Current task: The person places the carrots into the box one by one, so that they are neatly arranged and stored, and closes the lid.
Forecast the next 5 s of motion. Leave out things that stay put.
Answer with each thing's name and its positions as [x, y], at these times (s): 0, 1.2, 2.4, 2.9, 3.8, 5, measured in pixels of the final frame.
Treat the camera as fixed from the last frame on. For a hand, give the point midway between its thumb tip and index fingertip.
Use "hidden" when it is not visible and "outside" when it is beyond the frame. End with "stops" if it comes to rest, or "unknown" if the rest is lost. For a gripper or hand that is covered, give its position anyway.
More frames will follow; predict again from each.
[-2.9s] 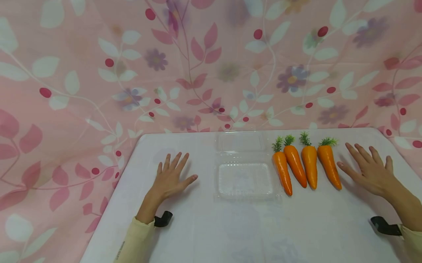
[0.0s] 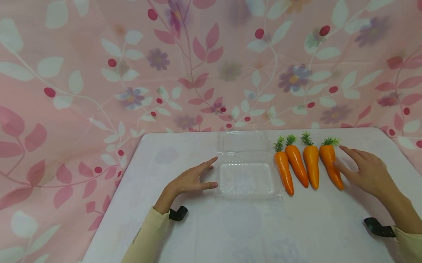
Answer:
orange toy carrot with green leaves: [331, 165] [331, 165] [331, 165] [332, 164] [335, 161] [322, 156]
right hand: [337, 157] [334, 160] [333, 164] [334, 164] [336, 162] [322, 156]

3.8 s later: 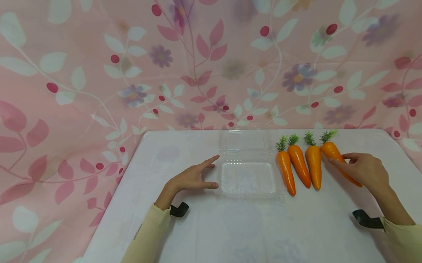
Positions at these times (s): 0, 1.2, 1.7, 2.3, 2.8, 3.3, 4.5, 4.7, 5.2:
orange toy carrot with green leaves: [338, 162] [326, 157] [317, 156] [307, 156] [295, 160] [286, 162] [259, 171] [256, 171] [250, 179]
right hand: [339, 163] [325, 157] [316, 157] [305, 157] [294, 163] [281, 165] [253, 173] [251, 175] [244, 182]

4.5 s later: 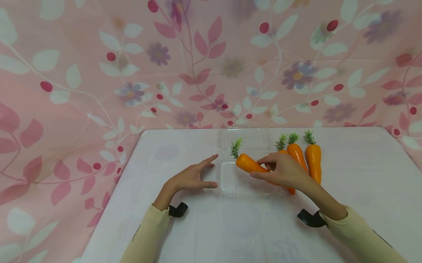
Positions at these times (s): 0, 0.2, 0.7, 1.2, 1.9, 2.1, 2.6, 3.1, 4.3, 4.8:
orange toy carrot with green leaves: [258, 170] [255, 171] [249, 178] [248, 184] [249, 187] stops
right hand: [252, 173] [250, 175] [243, 182] [242, 187] [243, 191] [243, 190] [244, 184] [254, 176] [281, 162] [298, 160]

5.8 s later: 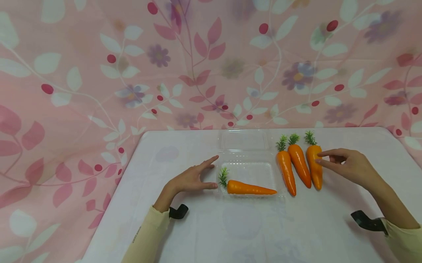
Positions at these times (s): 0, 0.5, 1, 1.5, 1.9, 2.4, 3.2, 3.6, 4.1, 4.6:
orange toy carrot with green leaves: [316, 166] [316, 166] [316, 166] [316, 166] [313, 165] [311, 165] [323, 163] [327, 161] [321, 160] [308, 160]
right hand: [319, 161] [321, 159] [322, 159] [321, 160] [318, 160] [316, 159] [322, 156] [326, 153] [319, 152] [306, 153]

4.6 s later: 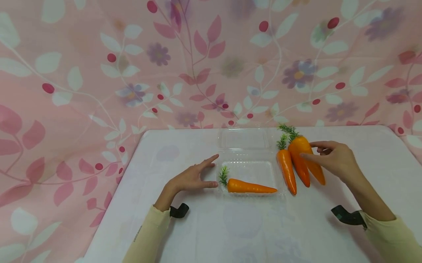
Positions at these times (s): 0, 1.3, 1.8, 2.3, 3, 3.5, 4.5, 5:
orange toy carrot with green leaves: [309, 159] [285, 157] [274, 158] [263, 160] [257, 168] [254, 173] stops
right hand: [306, 151] [280, 151] [267, 152] [255, 155] [249, 164] [246, 171] [242, 176] [245, 174]

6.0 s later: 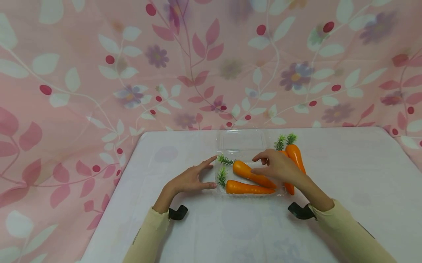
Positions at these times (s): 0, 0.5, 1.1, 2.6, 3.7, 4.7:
right hand: [252, 168] [261, 162] [276, 158] [293, 157] stops

